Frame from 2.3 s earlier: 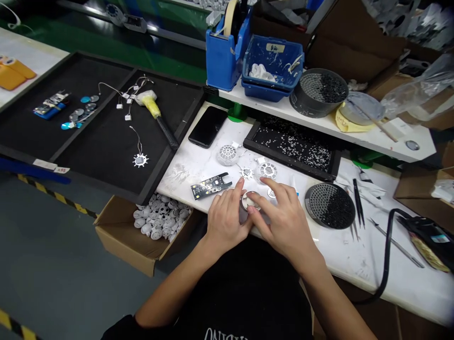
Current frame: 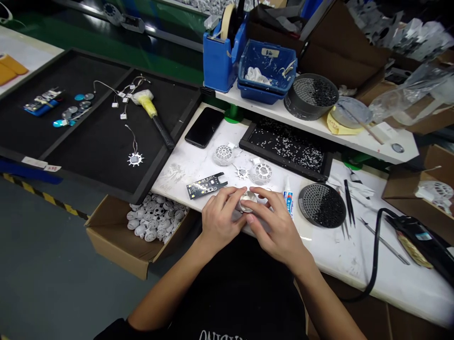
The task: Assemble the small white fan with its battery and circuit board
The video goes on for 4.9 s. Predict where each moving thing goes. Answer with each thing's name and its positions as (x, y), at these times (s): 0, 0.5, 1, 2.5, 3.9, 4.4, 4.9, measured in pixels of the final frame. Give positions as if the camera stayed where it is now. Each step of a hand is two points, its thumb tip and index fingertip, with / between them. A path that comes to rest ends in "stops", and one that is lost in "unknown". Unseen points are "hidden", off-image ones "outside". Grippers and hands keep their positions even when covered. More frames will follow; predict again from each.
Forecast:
right hand: (253, 216)/(245, 205) (258, 211)/(255, 191) (254, 214)/(257, 193) (251, 215)/(254, 192) (251, 214)/(253, 192) (245, 216)/(253, 191) (250, 217)/(256, 197)

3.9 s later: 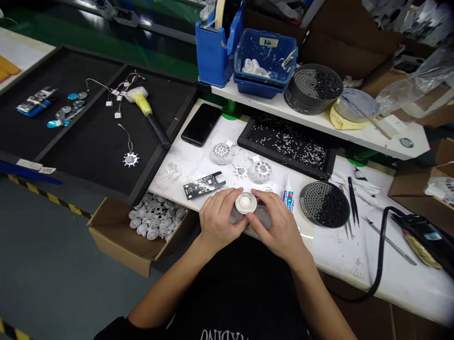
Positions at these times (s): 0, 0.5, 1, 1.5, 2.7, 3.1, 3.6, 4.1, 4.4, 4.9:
black circuit board with blue battery: (204, 185) (204, 185) (204, 188) (205, 188) (206, 187) (206, 188) (205, 192) (215, 207) (208, 208) (207, 203)
white cylindrical fan housing with motor: (245, 205) (246, 205) (251, 208) (247, 206) (246, 205) (247, 206) (241, 192) (239, 194) (235, 198) (228, 204)
left hand: (251, 210)/(242, 190) (247, 210)/(245, 190) (199, 196)/(198, 186) (201, 198)/(203, 189) (204, 196)/(202, 191) (205, 196)/(204, 186) (205, 196)/(204, 176) (218, 216)/(220, 192) (210, 216)/(210, 194) (210, 211)/(211, 190)
right hand: (248, 214)/(250, 192) (243, 217)/(250, 191) (247, 218)/(254, 197) (247, 215)/(249, 194) (245, 215)/(248, 192) (247, 216)/(248, 196) (246, 206)/(248, 183) (240, 212)/(245, 186) (214, 205)/(212, 203) (215, 201)/(213, 200)

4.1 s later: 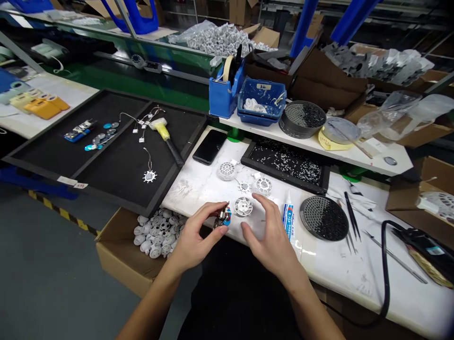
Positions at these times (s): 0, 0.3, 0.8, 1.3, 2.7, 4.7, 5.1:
black circuit board with blue battery: (222, 217) (216, 218) (215, 214) (191, 196) (186, 188) stops
white cylindrical fan housing with motor: (243, 206) (240, 209) (234, 215) (243, 204) hidden hidden hidden
white fan impeller: hidden hidden hidden hidden (274, 215) (282, 223) (282, 222)
left hand: (224, 226)/(226, 204) (217, 226)/(218, 206) (217, 222)/(218, 203) (201, 200)/(199, 184) (262, 202)/(278, 197) (275, 224)/(282, 212) (271, 219)/(285, 210)
right hand: (244, 222)/(248, 198) (222, 215)/(220, 213) (222, 211)/(221, 211) (227, 216)/(228, 205) unknown

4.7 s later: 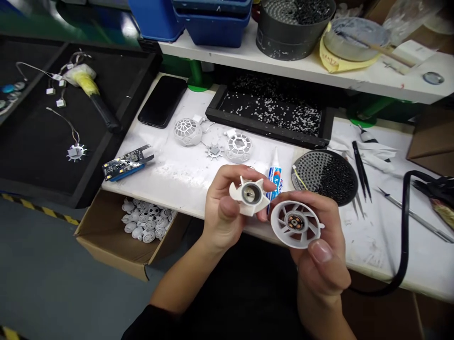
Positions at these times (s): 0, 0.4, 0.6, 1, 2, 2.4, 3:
white cylindrical fan housing with motor: hidden hidden (289, 227) (292, 226) (302, 213) (304, 214) (300, 219)
white fan impeller: (250, 195) (250, 194) (250, 190) (251, 192) (254, 192) (259, 196) (260, 196)
left hand: (226, 199)/(254, 176) (224, 190)/(259, 173) (224, 177)/(257, 179) (226, 178)/(255, 179) (228, 179)/(260, 177) (231, 184)/(269, 178) (241, 190)/(272, 180)

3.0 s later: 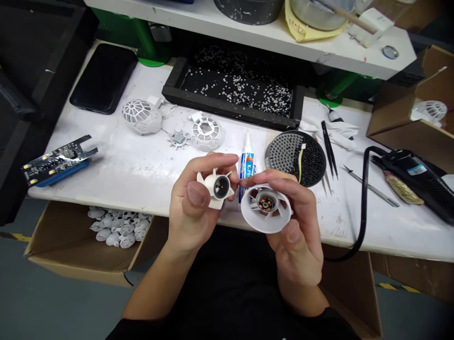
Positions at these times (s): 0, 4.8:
white fan impeller: (217, 187) (114, 170)
right hand: (285, 229)/(273, 185) outside

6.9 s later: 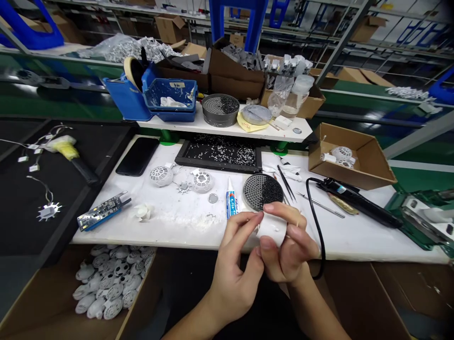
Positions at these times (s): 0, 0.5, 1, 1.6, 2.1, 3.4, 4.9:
black circuit board with blue battery: (104, 212) (104, 212) (104, 212) (104, 212) (103, 211) (166, 235) (176, 229)
white cylindrical fan housing with motor: (271, 230) (261, 228) (219, 226) hidden hidden hidden (199, 227)
left hand: (259, 248)/(263, 216) (253, 251)/(253, 217) (215, 232)/(212, 210) (174, 230)/(177, 219) (117, 224)/(120, 206) (158, 248)/(153, 237) (172, 243)/(168, 219)
right hand: (268, 237)/(290, 228) (249, 232)/(326, 235) (217, 233)/(225, 196) (182, 237)/(164, 212) (170, 231)/(168, 234) (173, 226)/(167, 232) (183, 224)/(177, 217)

